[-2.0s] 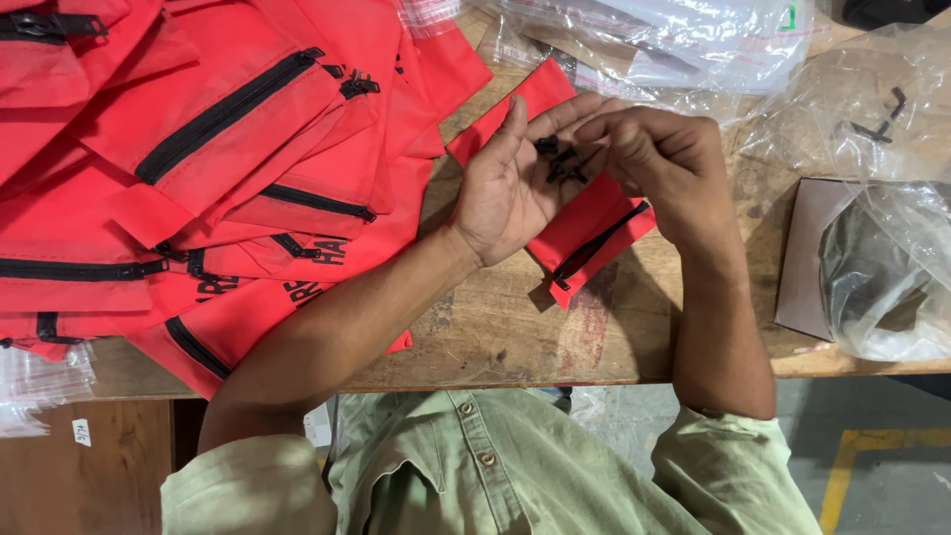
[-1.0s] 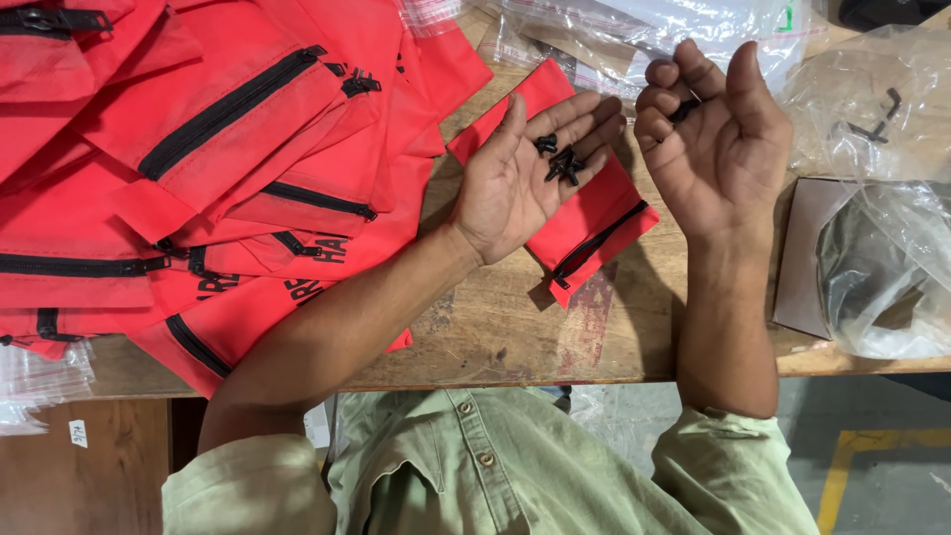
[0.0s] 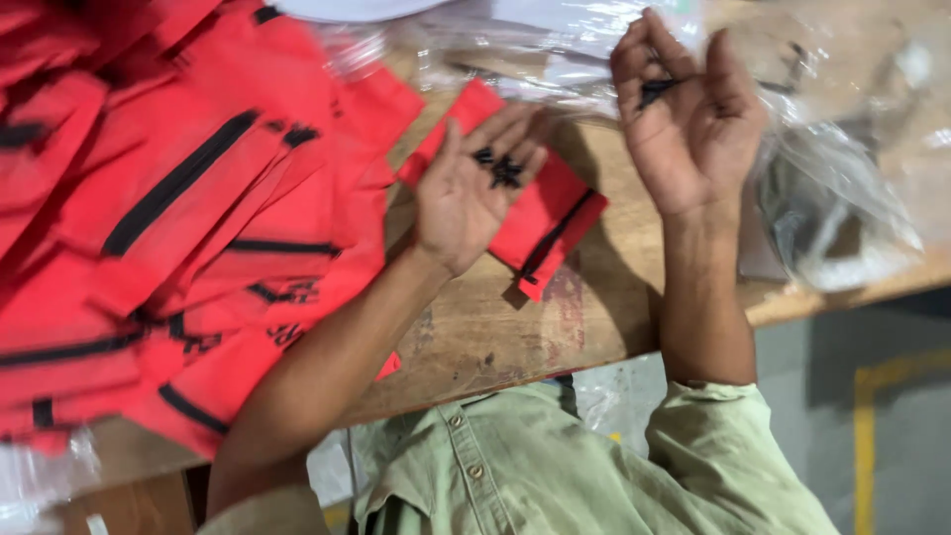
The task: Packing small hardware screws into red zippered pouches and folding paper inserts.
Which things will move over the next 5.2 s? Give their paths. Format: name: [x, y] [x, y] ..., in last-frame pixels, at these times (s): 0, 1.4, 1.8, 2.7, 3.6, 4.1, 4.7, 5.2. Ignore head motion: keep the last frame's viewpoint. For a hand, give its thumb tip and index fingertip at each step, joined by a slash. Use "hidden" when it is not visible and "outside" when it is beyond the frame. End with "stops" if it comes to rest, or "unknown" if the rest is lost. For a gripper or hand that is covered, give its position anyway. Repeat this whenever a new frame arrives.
bunch of small black screws: [499, 166] [494, 158] [482, 146] [484, 148] [482, 149] [483, 149] [478, 150] [473, 153]
left hand: [448, 116]/[526, 105] [432, 104]/[518, 86] [406, 98]/[494, 76] [418, 107]/[498, 82] stops
right hand: [716, 44]/[642, 36] [663, 241]/[668, 206] [509, 178]/[493, 126] [516, 160]/[513, 141] [522, 141]/[527, 134] [523, 140]/[528, 116] [535, 136]/[526, 110] [533, 163]/[500, 137]

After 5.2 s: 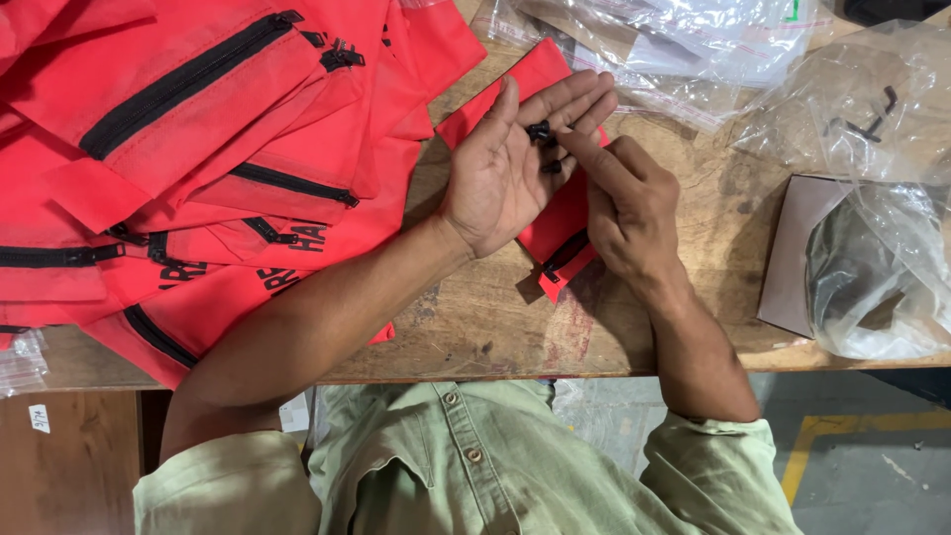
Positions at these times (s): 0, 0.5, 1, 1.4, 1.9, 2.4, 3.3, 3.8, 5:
red zippered hardware pouch: [545, 175] [545, 175] [545, 175] [545, 175] [604, 134] [618, 164] [610, 177] [538, 161] [521, 254]
bunch of small black screws: [545, 143] [546, 148] [547, 148] [630, 201] [717, 255] [643, 228] hidden hidden hidden
left hand: [499, 81]/[592, 74] [500, 82]/[595, 82] [518, 91]/[591, 79] [697, 200]/[728, 181] [618, 210]/[620, 165] [627, 216]/[609, 195] [585, 202]/[578, 181] [520, 195]/[542, 134] [527, 321]/[527, 318]
right hand: [604, 168]/[579, 131] [598, 176]/[565, 134] [643, 138]/[635, 100] [669, 169]/[624, 142] [784, 244]/[736, 215] [736, 200]/[655, 189] [745, 166]/[586, 123] [543, 288]/[532, 253] unknown

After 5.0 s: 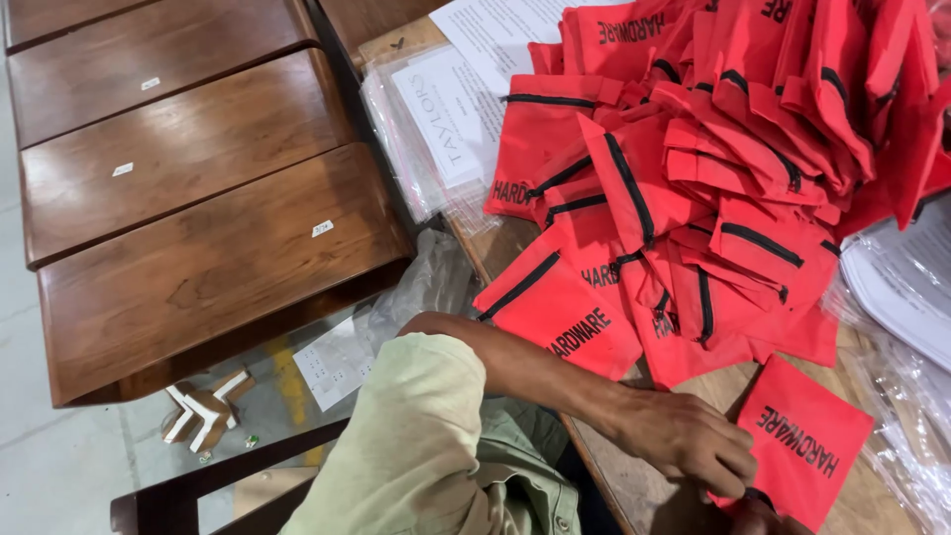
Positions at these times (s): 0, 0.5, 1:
left hand: [706, 493]/[720, 488] [710, 468]/[742, 461] [743, 485]/[778, 442]

